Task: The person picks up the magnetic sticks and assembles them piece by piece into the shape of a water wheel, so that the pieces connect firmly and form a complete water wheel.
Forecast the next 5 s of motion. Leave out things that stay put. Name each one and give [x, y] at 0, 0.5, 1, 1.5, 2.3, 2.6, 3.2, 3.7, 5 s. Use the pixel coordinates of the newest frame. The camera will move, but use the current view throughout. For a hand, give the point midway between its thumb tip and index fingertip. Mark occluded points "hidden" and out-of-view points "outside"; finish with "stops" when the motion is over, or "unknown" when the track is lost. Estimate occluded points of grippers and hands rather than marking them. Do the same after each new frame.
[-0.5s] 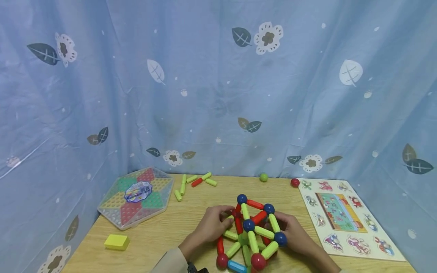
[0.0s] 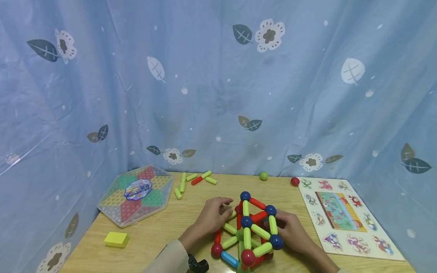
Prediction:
magnetic stick-and-ball water wheel: [248, 232] [248, 231] [240, 227] [237, 223] [240, 221] stops
lime green magnetic stick: [246, 209] [246, 206] [249, 207] [251, 206] [254, 207] [253, 206] [252, 203] [253, 202] [255, 205]
left hand: [234, 208] [224, 236] [221, 242] [218, 225] [218, 218] stops
right hand: [265, 223] [263, 225] [268, 223] [257, 216] stops

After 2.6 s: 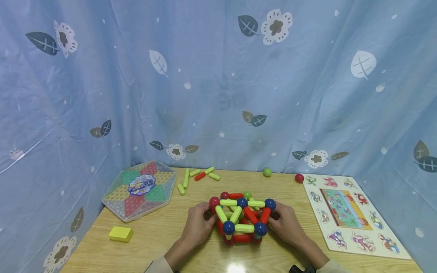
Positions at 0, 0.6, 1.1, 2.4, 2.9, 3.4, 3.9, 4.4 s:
magnetic stick-and-ball water wheel: [242, 218] [242, 217] [243, 217] [245, 217] [247, 214] [248, 211] stops
lime green magnetic stick: [256, 203] [256, 200] [256, 199] [259, 202] [263, 208] [265, 222] stops
left hand: [220, 214] [220, 212] [220, 214] [220, 215] [220, 209] [223, 195] [225, 192] [227, 190]
right hand: [262, 215] [261, 212] [261, 212] [263, 214] [264, 208] [268, 204] [273, 199] [266, 194]

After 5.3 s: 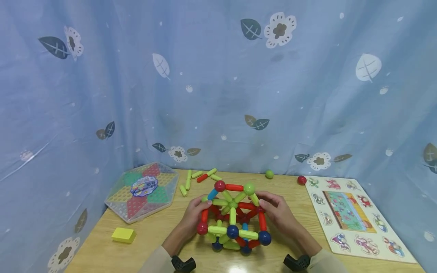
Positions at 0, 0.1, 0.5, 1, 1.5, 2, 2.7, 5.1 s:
magnetic stick-and-ball water wheel: [234, 217] [229, 218] [225, 218] [222, 217] [224, 218] [236, 217] [240, 211] [245, 211]
lime green magnetic stick: [249, 235] [243, 235] [241, 233] [237, 233] [240, 235] [250, 236] hidden hidden
lime green magnetic stick: [216, 177] [216, 177] [216, 177] [214, 178] [243, 183] [262, 212] [253, 220] [256, 220]
lime green magnetic stick: [183, 190] [183, 190] [183, 190] [183, 190] [183, 190] [183, 190] [183, 190] [205, 190]
left hand: [216, 203] [210, 203] [201, 212] [206, 211] [208, 213] [222, 209] [228, 205] [209, 194]
right hand: [257, 197] [255, 190] [231, 173] [216, 177] [244, 183] [268, 209] [259, 220] [264, 214]

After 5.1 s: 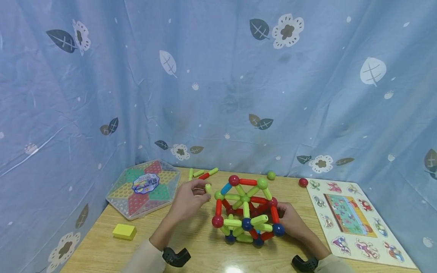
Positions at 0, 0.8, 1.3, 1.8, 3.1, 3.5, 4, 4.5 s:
lime green magnetic stick: [208, 189] [242, 217] stops
red magnetic ball: [303, 183] [303, 183] [303, 183] [303, 183] [301, 183] [294, 186] [277, 218] [275, 220]
left hand: [212, 192] [245, 219] [214, 194] [235, 209] stops
right hand: [265, 215] [264, 214] [266, 215] [272, 212] [303, 180] [298, 185] [282, 215] [280, 216]

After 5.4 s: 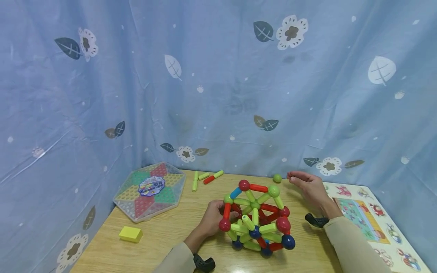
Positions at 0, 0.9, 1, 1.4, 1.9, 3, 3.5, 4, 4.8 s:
green magnetic ball: [277, 178] [281, 179] [285, 177] [275, 186] [242, 213] [238, 214] stops
left hand: [239, 213] [239, 214] [239, 214] [240, 213] [239, 214] [238, 213] [238, 214] [225, 209] [199, 185]
right hand: [292, 177] [283, 177] [287, 175] [278, 184] [240, 213] [252, 205] [295, 205] [273, 221] [269, 221]

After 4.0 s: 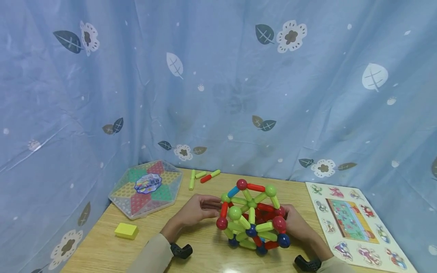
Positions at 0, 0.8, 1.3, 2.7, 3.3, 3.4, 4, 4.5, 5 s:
lime green magnetic stick: [244, 222] [244, 223] [244, 222] [249, 226] [252, 228] [252, 229] [246, 221] stops
lime green magnetic stick: [191, 184] [196, 189] [199, 191] [231, 221] [235, 226] [234, 226] [231, 216] stops
green magnetic ball: [235, 213] [235, 213] [235, 213] [242, 217] [244, 218] [244, 219] [240, 210] stops
left hand: [222, 208] [196, 183] [202, 192] [242, 221] [245, 222] [245, 221] [241, 217] [228, 208] [197, 184]

